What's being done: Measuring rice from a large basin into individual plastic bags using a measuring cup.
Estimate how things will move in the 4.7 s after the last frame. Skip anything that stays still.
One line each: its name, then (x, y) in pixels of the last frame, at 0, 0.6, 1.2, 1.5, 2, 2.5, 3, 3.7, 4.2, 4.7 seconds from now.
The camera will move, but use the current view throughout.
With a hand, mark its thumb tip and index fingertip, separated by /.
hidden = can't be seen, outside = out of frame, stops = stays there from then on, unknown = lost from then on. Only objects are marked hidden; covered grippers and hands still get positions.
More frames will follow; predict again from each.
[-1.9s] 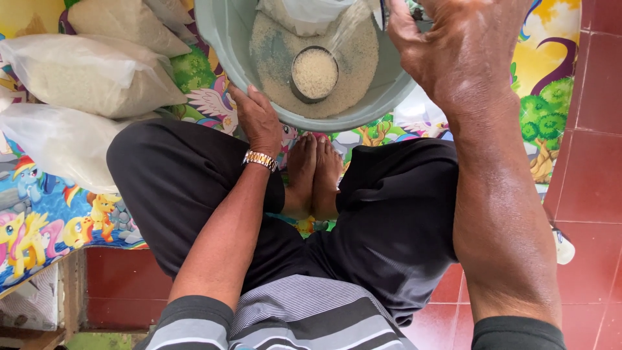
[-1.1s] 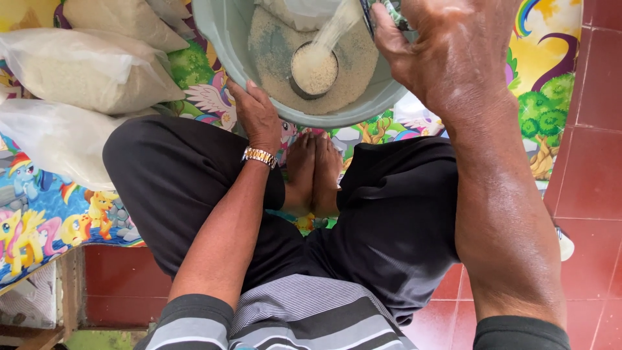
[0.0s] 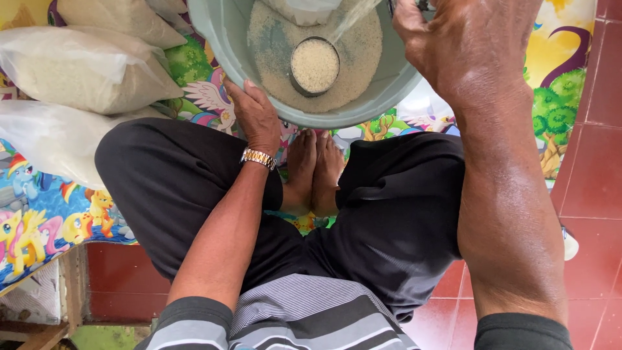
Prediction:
green mottled enamel mug: hidden hidden (380, 12) (371, 13) (364, 14) (407, 17) (597, 25) (450, 62) (456, 89) (456, 89)
gray plastic pipe: hidden hidden hidden hidden hidden hidden hidden hidden (244, 122) (244, 134)
left hand: (249, 85)/(229, 73) (249, 84)/(230, 74) (250, 84)/(229, 73) (250, 84)/(229, 73) (250, 83)/(230, 73) (248, 83)/(226, 73) (246, 85)/(225, 73) (242, 81)/(226, 69) (241, 120)/(225, 117) (249, 151)/(244, 148)

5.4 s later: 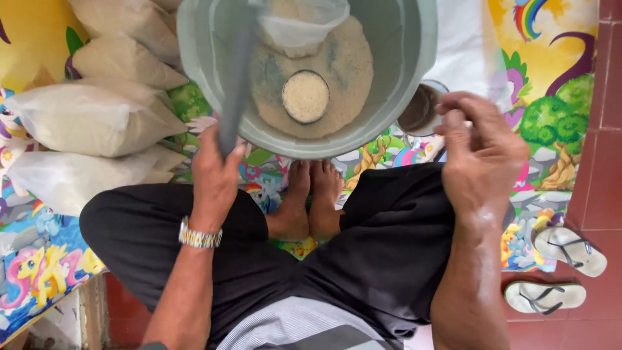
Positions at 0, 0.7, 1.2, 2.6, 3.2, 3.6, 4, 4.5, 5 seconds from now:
gray plastic pipe: (238, 86) (309, 72) (310, 77) (315, 88) (314, 95) (314, 93) (313, 94) (311, 95) (307, 95)
left hand: (242, 149)/(227, 130) (281, 87)/(278, 72) (280, 96)/(280, 80) (283, 101)/(284, 86) (283, 105)/(281, 93) (284, 103)/(276, 95) (284, 103)/(276, 97) (281, 102)/(282, 92) (277, 101)/(282, 86)
right hand: (450, 114)/(447, 99) (441, 116)/(436, 106) (435, 113)/(429, 104) (349, 99)/(348, 94) (348, 108)/(349, 106) (347, 106)/(352, 106) (349, 107)/(352, 106) (345, 106)/(352, 102) (344, 110)/(352, 104)

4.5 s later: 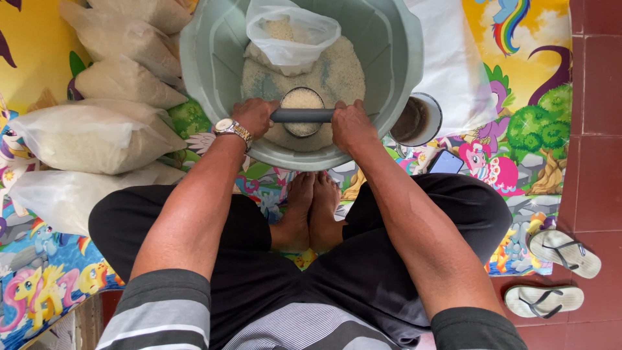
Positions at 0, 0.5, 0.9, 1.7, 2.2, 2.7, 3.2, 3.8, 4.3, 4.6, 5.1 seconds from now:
gray plastic pipe: (302, 116) (299, 116) (298, 119) (289, 122) (295, 107) (248, 95) (219, 141) (244, 168) hidden hidden hidden
open translucent plastic bag of rice: (291, 35) (291, 35) (291, 35) (291, 35) (291, 35) (291, 35) (291, 35) (291, 35) (284, 41) (292, 59) (293, 55)
left hand: (274, 123)/(274, 113) (269, 122)/(273, 108) (269, 125)/(269, 113) (252, 112)/(264, 111) (253, 104)/(261, 99) (232, 126)/(222, 98) (242, 155)/(230, 163) (208, 104)/(209, 105) (255, 53)/(260, 62) (269, 81)/(276, 94) (263, 71)/(271, 82)
right hand: (336, 125)/(342, 121) (335, 129)/(342, 123) (335, 131)/(342, 127) (334, 142)/(326, 141) (338, 120)/(329, 113) (327, 89)/(326, 53) (342, 90)/(342, 69) (327, 102)/(331, 95) (336, 93)/(328, 99) (321, 58)/(331, 70) (332, 54)/(329, 59)

